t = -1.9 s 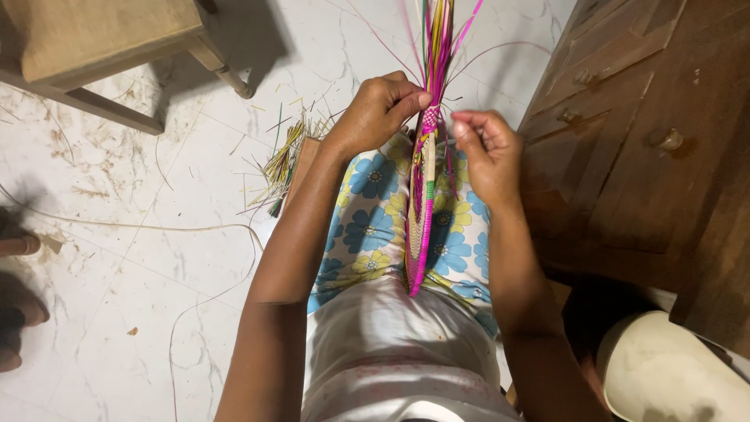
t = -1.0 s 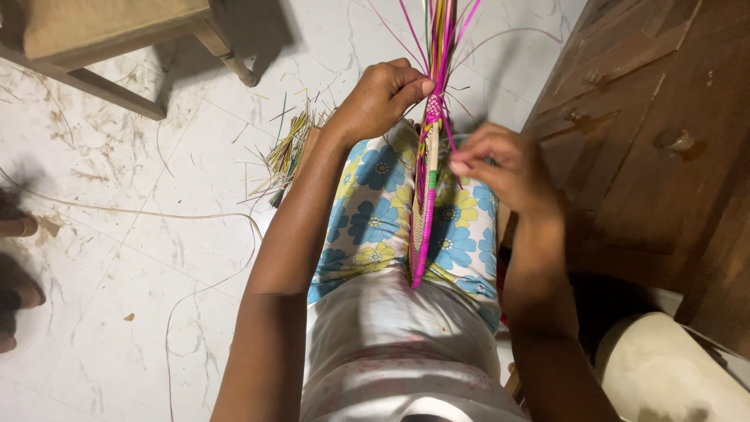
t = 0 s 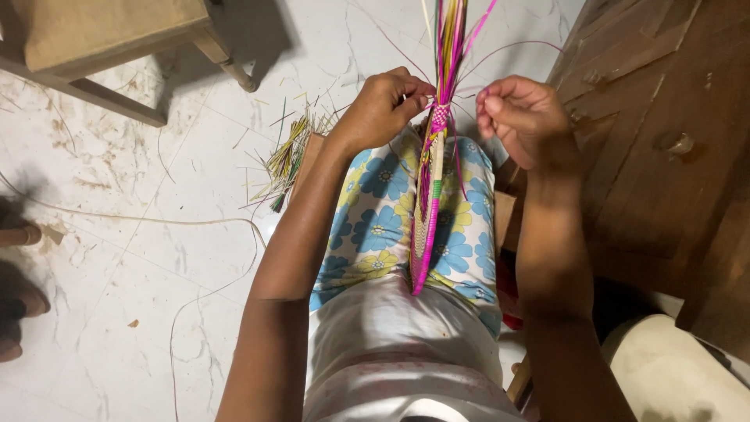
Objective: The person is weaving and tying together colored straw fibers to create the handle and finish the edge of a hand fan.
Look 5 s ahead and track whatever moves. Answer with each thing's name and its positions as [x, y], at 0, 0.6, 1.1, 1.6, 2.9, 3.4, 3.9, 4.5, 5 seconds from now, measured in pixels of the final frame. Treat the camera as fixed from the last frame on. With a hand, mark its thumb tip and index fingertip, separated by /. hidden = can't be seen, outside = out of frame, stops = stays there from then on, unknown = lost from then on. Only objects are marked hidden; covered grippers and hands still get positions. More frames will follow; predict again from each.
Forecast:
left hand: [423, 98]/[436, 96] [450, 99]/[459, 102] [462, 117]/[453, 113] [446, 109]/[456, 102] [452, 103]/[450, 99] [449, 102]/[447, 99] [451, 102]/[450, 102] [444, 102]/[446, 99] [443, 101]/[444, 99]
right hand: [489, 106]/[481, 108] [481, 88]/[485, 84] [480, 83]/[482, 80] [475, 84]/[479, 83] [458, 111]/[464, 103] [465, 125]/[456, 123] [453, 137]/[457, 143] [466, 136]/[459, 133] [452, 127]/[454, 126]

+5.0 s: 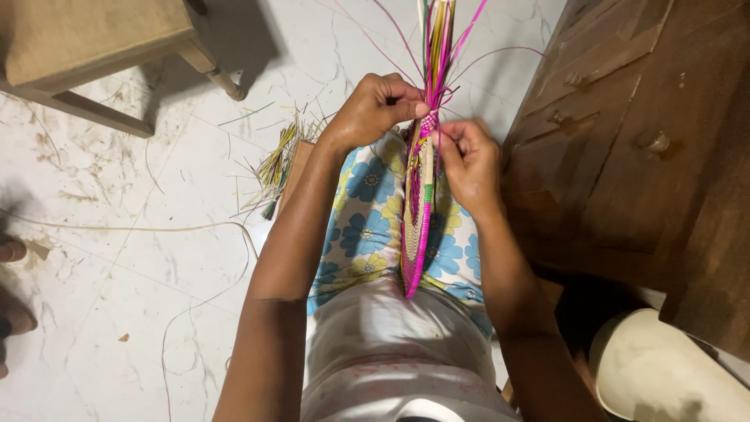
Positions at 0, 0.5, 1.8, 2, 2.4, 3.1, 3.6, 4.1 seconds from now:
left hand: [427, 109]/[428, 107] [429, 111]/[427, 112] [444, 110]/[445, 111] [442, 108]/[444, 109] [437, 103]/[437, 115] [431, 108]/[426, 107] [425, 106]/[415, 110] [418, 107]/[405, 116]
right hand: [437, 133]/[439, 133] [447, 136]/[446, 141] [470, 222]/[473, 227] [488, 164]/[481, 166] [430, 101]/[432, 102] [434, 119]/[432, 121] [439, 64]/[450, 54] [422, 126]/[423, 122]

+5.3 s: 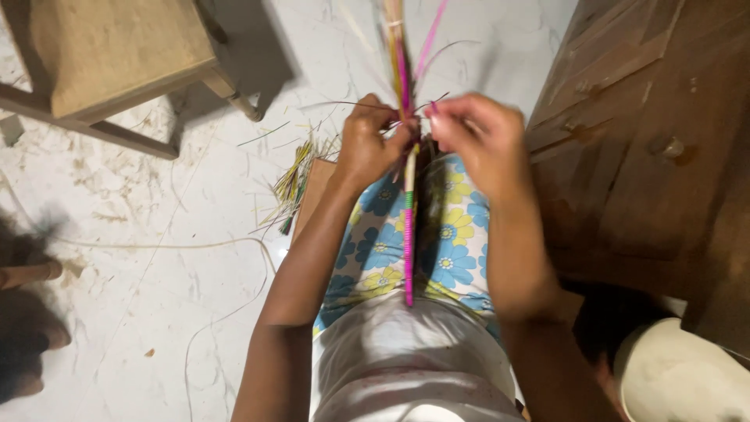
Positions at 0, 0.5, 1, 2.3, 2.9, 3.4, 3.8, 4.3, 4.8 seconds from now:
unfinished woven straw hand fan with loose fibers: [410, 181] [411, 177] [413, 139] [438, 151] [444, 146] [443, 147] stops
left hand: [419, 123]/[401, 126] [416, 115]/[401, 125] [409, 78]/[397, 87] [450, 95]/[445, 98] [457, 94]/[449, 101] [454, 95]/[449, 99] [455, 95]/[449, 104] [453, 98]/[447, 102] [450, 99]/[447, 101]

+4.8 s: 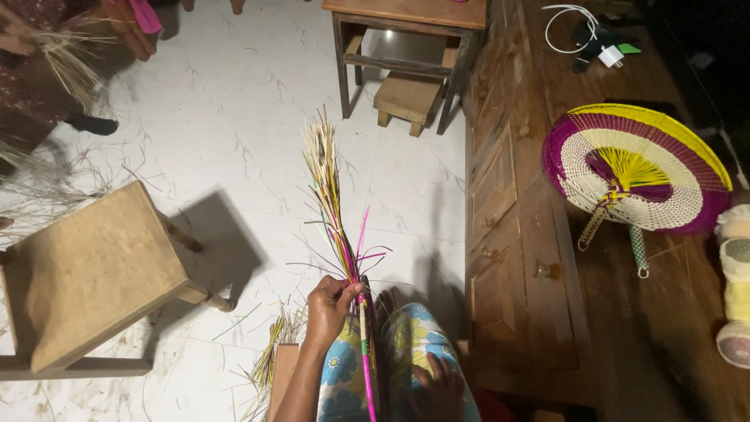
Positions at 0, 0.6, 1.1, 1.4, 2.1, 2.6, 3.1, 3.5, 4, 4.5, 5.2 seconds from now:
unfinished woven straw hand fan with loose fibers: [363, 327] [358, 327] [357, 327] [357, 330] [358, 318] [357, 333] [353, 328] [342, 322] [350, 327] [351, 335] [367, 333]
left hand: [358, 287]/[359, 287] [352, 287]/[351, 287] [351, 287]/[352, 287] [351, 287]/[348, 296] [351, 268]/[344, 281] [350, 289]/[346, 283] [349, 283]/[347, 278] [335, 274]/[336, 278] [336, 277]/[339, 278] [346, 282]/[346, 281] [361, 290]/[358, 284]
right hand: [400, 390]/[413, 367] [402, 393]/[413, 368] [401, 392]/[414, 363] [401, 394]/[419, 354] [398, 287]/[405, 268] [354, 309]/[361, 302] [352, 307]/[368, 289] [424, 270]/[422, 257] [326, 268]/[325, 258] [333, 340]/[337, 336] [355, 274]/[357, 277]

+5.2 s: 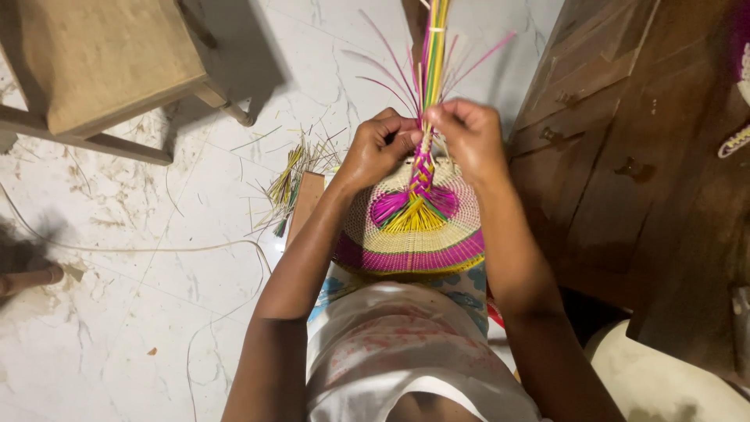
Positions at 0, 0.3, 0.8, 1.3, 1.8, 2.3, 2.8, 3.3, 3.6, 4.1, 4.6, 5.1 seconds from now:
unfinished woven straw hand fan with loose fibers: [420, 188] [419, 185] [415, 185] [415, 184] [420, 187] [421, 190] [417, 192] [429, 200] [432, 209] [423, 216] [422, 179] [406, 174]
left hand: [424, 138]/[420, 130] [425, 133]/[420, 135] [420, 125]/[416, 130] [422, 129]/[413, 136] [425, 134]/[419, 139] [427, 135]/[420, 140] [426, 137]/[410, 140] [447, 156]/[422, 155] [449, 156]/[421, 170] [442, 179]/[424, 167] [438, 126]/[432, 123] [420, 127]/[417, 127]
right hand: [427, 116]/[428, 120] [512, 67]/[500, 74] [419, 134]/[429, 134] [434, 159]/[434, 140] [434, 150]/[431, 144] [455, 100]/[454, 90] [433, 180]/[435, 170] [480, 116]/[478, 121] [522, 159]/[514, 131] [416, 201]/[420, 183] [426, 124]/[424, 120] [415, 135]/[408, 126]

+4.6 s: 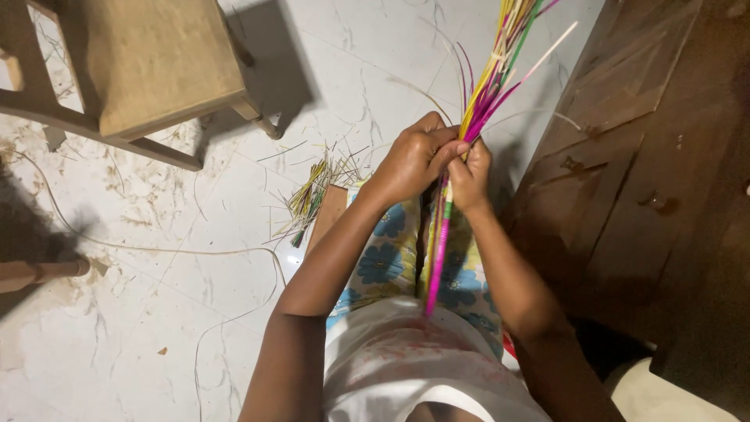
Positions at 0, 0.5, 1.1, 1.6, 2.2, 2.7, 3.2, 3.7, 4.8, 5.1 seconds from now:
unfinished woven straw hand fan with loose fibers: [445, 199] [428, 194] [420, 199] [418, 199] [420, 199] stops
left hand: [465, 149]/[459, 146] [446, 150]/[442, 150] [440, 156]/[426, 160] [441, 158]/[431, 158] [443, 160]/[436, 156] [446, 160]/[438, 156] [447, 159]/[436, 160] [448, 158]/[436, 157] [440, 155]/[441, 152] [439, 156]/[440, 149]
right hand: [451, 147]/[449, 143] [439, 157]/[433, 148] [434, 162]/[433, 156] [433, 160]/[430, 156] [438, 161]/[432, 156] [440, 159]/[433, 157] [438, 157]/[432, 158] [438, 158]/[436, 162] [432, 163]/[469, 140] [449, 133]/[460, 109]

